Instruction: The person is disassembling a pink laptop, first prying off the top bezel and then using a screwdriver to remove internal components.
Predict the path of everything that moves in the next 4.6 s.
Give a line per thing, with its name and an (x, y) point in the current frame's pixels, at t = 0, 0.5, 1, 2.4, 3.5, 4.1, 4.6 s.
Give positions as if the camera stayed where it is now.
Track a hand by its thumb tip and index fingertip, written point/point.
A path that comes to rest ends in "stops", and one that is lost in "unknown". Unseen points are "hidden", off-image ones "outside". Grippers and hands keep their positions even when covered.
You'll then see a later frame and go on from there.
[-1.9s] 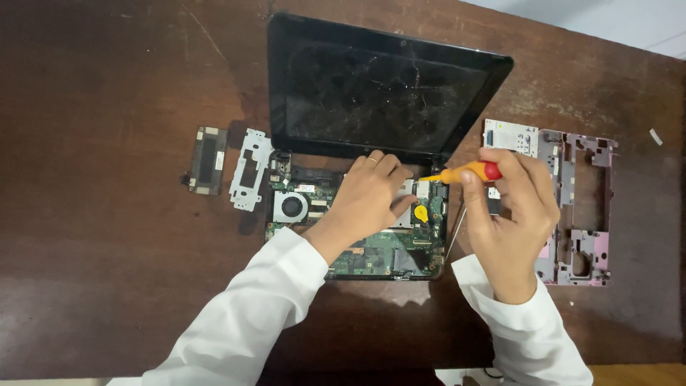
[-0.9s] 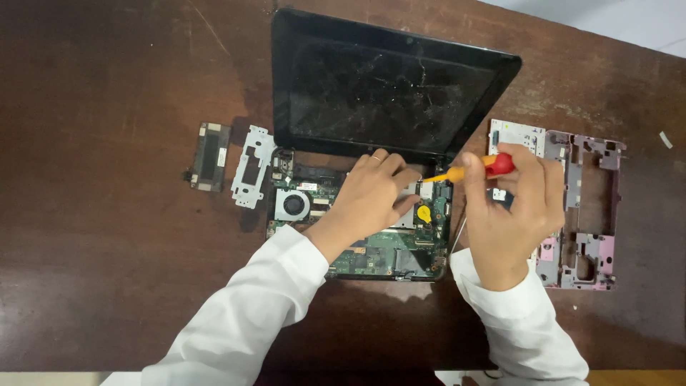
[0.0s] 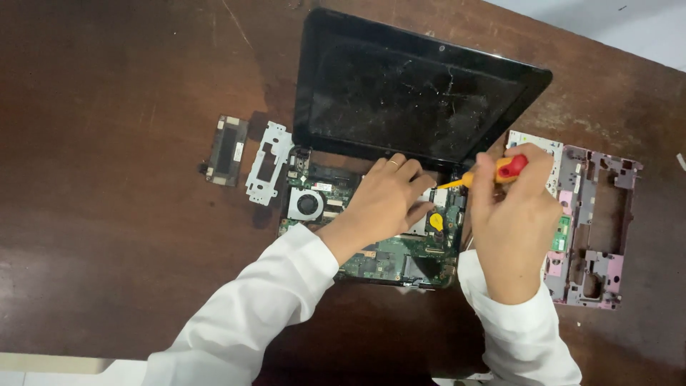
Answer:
left hand: (430, 204)/(431, 183) (429, 205)/(429, 184) (428, 205)/(427, 186) (429, 202)/(428, 180) (427, 199)/(427, 182) (421, 190)/(428, 180) (415, 183)/(428, 178)
right hand: (481, 157)/(513, 158) (491, 170)/(499, 162) (477, 172)/(467, 143) (472, 176)/(475, 170) (530, 180)/(532, 160) (494, 182)/(497, 161) (486, 177)/(486, 164)

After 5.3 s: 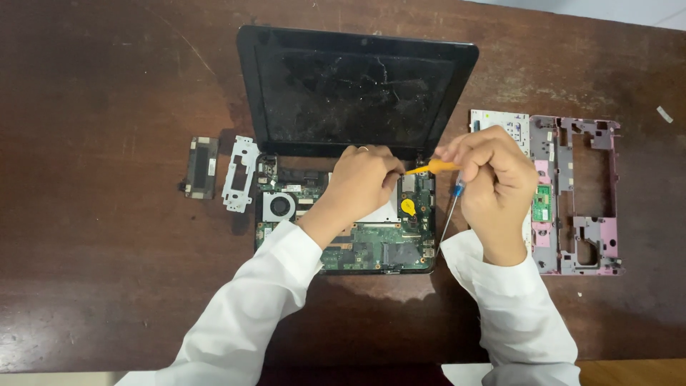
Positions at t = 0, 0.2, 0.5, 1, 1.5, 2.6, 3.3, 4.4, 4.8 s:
orange screwdriver with red cap: (442, 166) (443, 166) (451, 173) (368, 188) (446, 241) (462, 224) (462, 224) hidden hidden
silver hard drive caddy: (376, 203) (376, 203) (376, 203) (376, 203) (376, 203) (376, 203) (369, 198) (138, 302) (138, 302)
left hand: (395, 177)/(400, 173) (397, 177)/(400, 173) (375, 168)/(378, 175) (180, 228)/(172, 229) (191, 223)/(190, 222) (203, 226)/(195, 214) (370, 195)/(353, 215) (225, 232)/(204, 220) (201, 221)/(206, 233)
right hand: (477, 141)/(461, 181) (481, 141)/(464, 182) (503, 159)/(491, 193) (443, 187)/(424, 188) (507, 227)/(499, 199) (474, 225)/(472, 214) (425, 246)/(423, 229) (437, 225)/(430, 222) (436, 224)/(430, 222)

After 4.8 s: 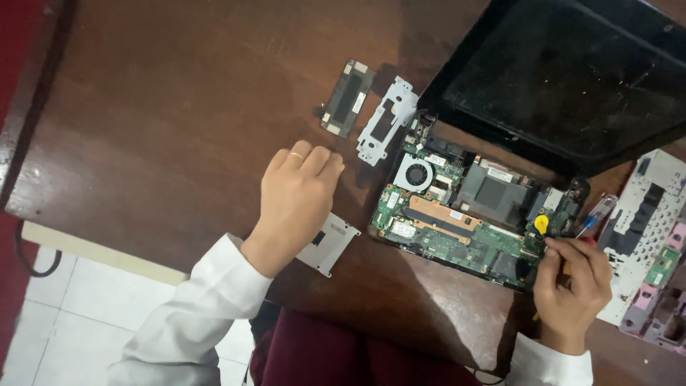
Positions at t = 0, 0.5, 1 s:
left hand: (336, 156)/(333, 170) (333, 221)/(324, 229) (306, 221)/(320, 235)

